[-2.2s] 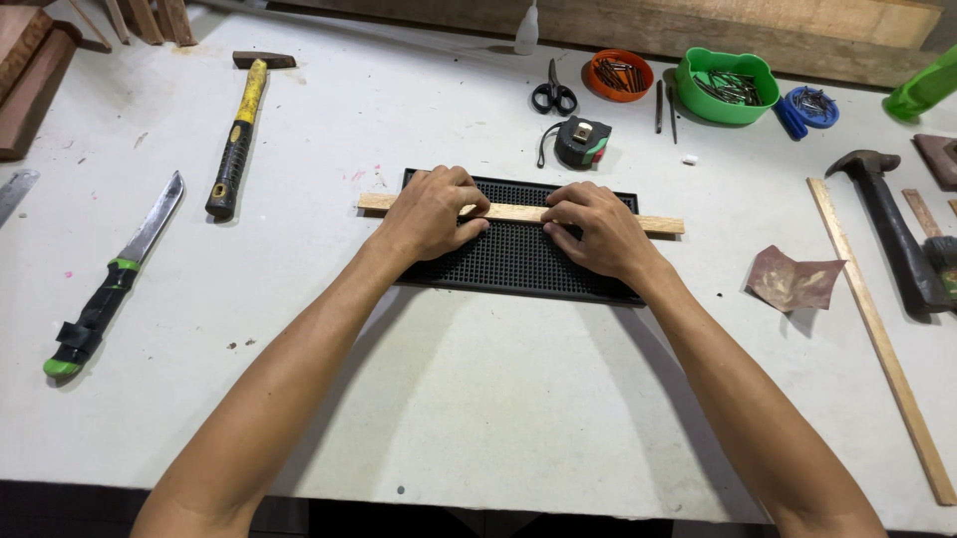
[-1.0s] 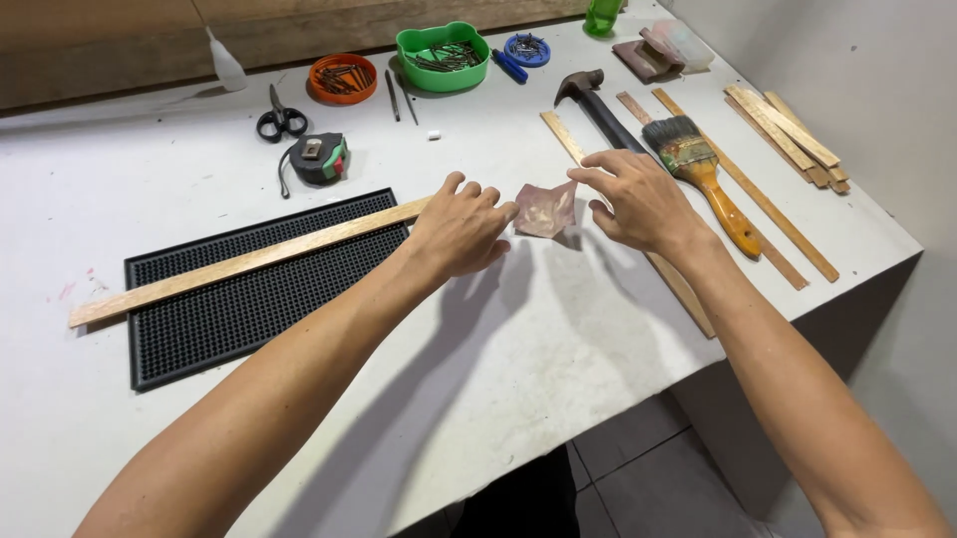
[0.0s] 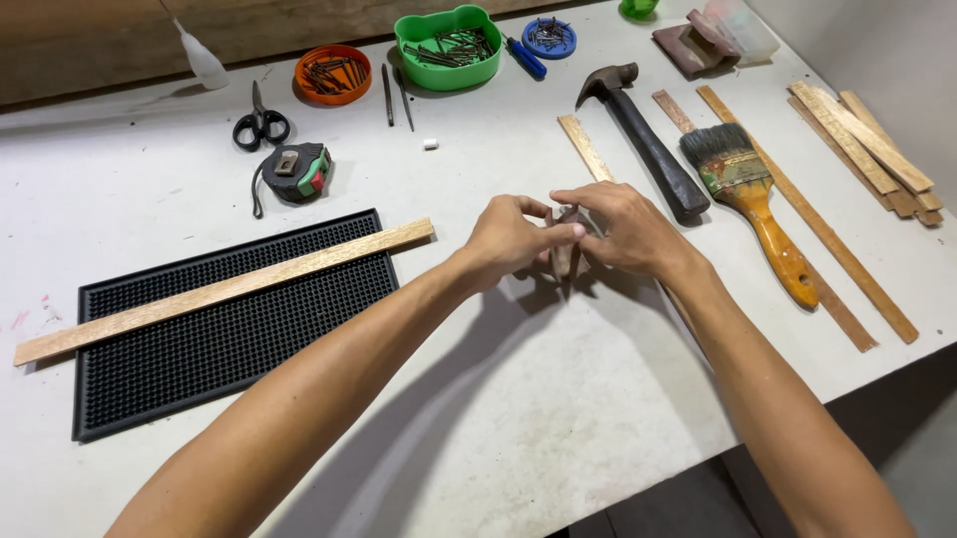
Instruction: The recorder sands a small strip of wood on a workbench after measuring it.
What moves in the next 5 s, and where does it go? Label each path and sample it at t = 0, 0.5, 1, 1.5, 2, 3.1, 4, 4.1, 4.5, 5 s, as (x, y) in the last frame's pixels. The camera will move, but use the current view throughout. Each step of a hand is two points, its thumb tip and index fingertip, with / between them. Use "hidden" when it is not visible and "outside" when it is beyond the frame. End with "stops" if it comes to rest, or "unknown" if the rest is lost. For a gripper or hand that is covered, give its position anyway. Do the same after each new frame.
small reddish-brown sandpaper piece: (564, 244) (533, 242) (351, 249) (120, 276) (190, 294) (176, 309) (198, 292) (247, 278) (229, 280) (100, 332)
left hand: (577, 235)/(551, 224) (529, 247)/(524, 227) (316, 255)/(311, 250) (43, 322)/(48, 303) (105, 322)/(132, 298) (134, 344)/(154, 333) (151, 329)/(168, 312) (200, 314)/(221, 300) (181, 318)/(204, 300) (35, 381)/(55, 357)
right hand: (571, 235)/(551, 197) (543, 243)/(525, 209) (330, 262)/(321, 235) (92, 305)/(68, 288) (146, 313)/(148, 309) (184, 324)/(162, 324) (205, 320)/(178, 320) (255, 310)/(228, 306) (242, 309)/(215, 306) (90, 353)/(72, 355)

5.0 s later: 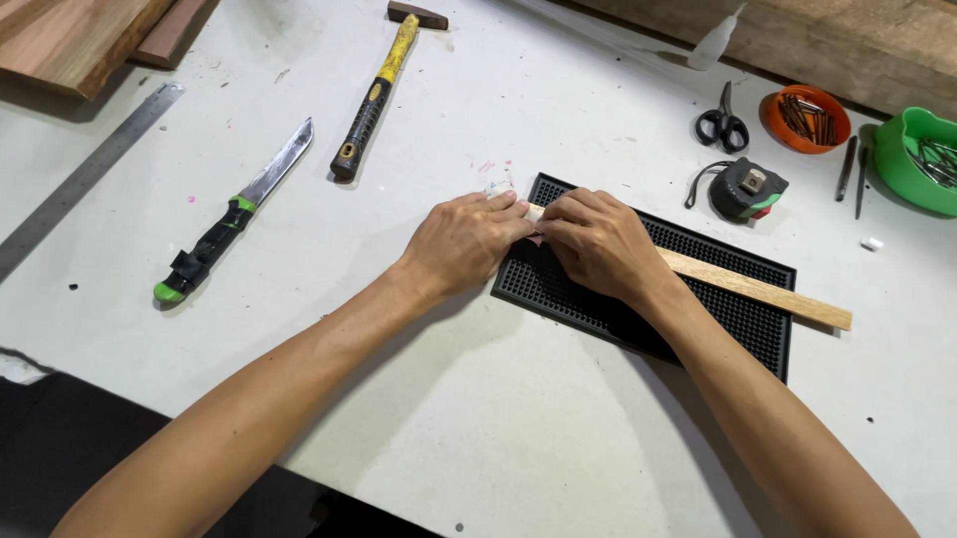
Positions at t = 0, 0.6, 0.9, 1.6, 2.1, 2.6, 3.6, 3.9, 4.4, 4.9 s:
small reddish-brown sandpaper piece: (522, 214) (664, 253) (577, 225) (635, 253) (636, 235) (683, 244) (773, 273) (850, 307) (721, 269) (832, 298)
left hand: (516, 234)/(532, 224) (660, 270)/(672, 269) (580, 242)/(594, 240) (629, 251)/(634, 235) (654, 248)/(640, 226) (695, 260)/(676, 244) (784, 291)/(777, 264) (866, 323)/(848, 302) (735, 276)/(724, 265) (846, 316)/(832, 289)
right hand: (550, 236)/(539, 230) (696, 292)/(687, 280) (616, 259)/(608, 251) (648, 266)/(656, 265) (720, 311)/(724, 291) (738, 308)/(741, 300) (766, 335)/(795, 302) (841, 352)/(868, 331) (717, 336)/(747, 297) (817, 361)/(847, 328)

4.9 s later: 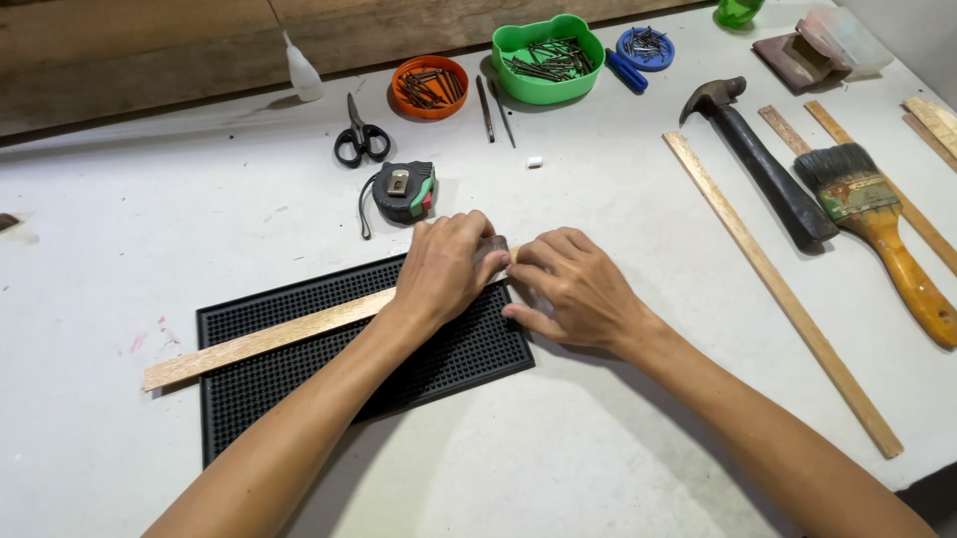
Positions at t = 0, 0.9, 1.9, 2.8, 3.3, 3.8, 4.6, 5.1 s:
small reddish-brown sandpaper piece: (492, 250) (344, 287) (381, 273) (504, 243) (389, 268) (339, 274) (455, 245) (269, 300)
left hand: (508, 258)/(488, 241) (361, 288)/(338, 289) (394, 282)/(369, 276) (519, 249)/(494, 243) (403, 275)/(379, 276) (353, 281)/(327, 285) (466, 256)/(438, 253) (287, 305)/(258, 309)
right hand: (505, 316)/(512, 270) (369, 360)/(367, 305) (403, 344)/(406, 292) (522, 296)/(529, 265) (408, 331)/(414, 286) (357, 334)/(367, 292) (467, 301)/(475, 264) (300, 358)/(300, 311)

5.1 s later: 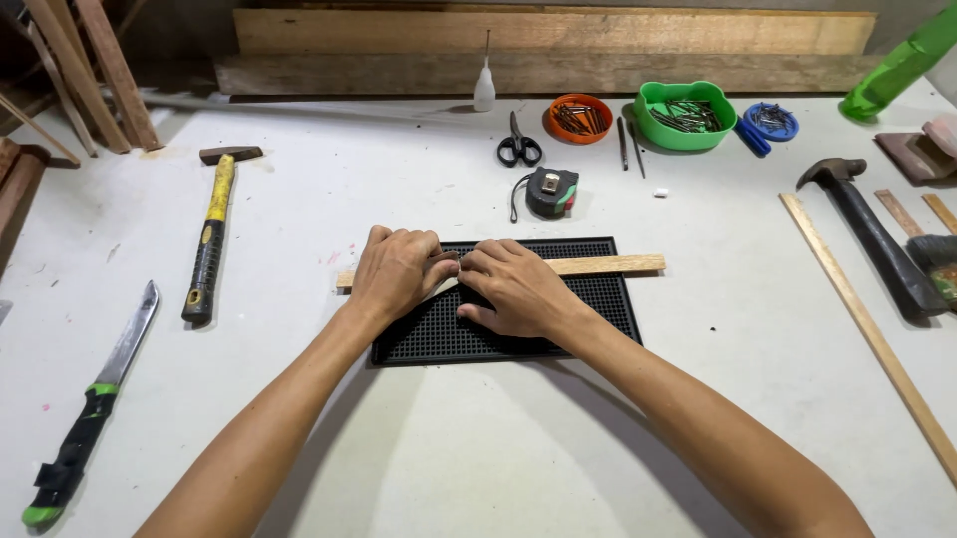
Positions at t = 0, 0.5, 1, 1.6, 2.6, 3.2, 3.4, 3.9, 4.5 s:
small reddish-brown sandpaper piece: (444, 260) (541, 251) (655, 242) (587, 274) (899, 341) (889, 276) (875, 266) (922, 283) (873, 300)
left hand: (458, 267)/(434, 265) (546, 264)/(521, 258) (655, 253)/(631, 247) (565, 250)/(569, 230) (823, 325)/(833, 305) (819, 278)/(814, 273) (832, 301)/(814, 284) (847, 330)/(867, 283) (589, 324)/(576, 302)
right hand: (460, 312)/(467, 275) (552, 306)/(550, 270) (653, 295)/(659, 266) (650, 324)/(653, 302) (839, 378)/(867, 324) (843, 324)/(856, 287) (834, 314)/(844, 301) (865, 331)/(879, 283) (642, 325)/(638, 297)

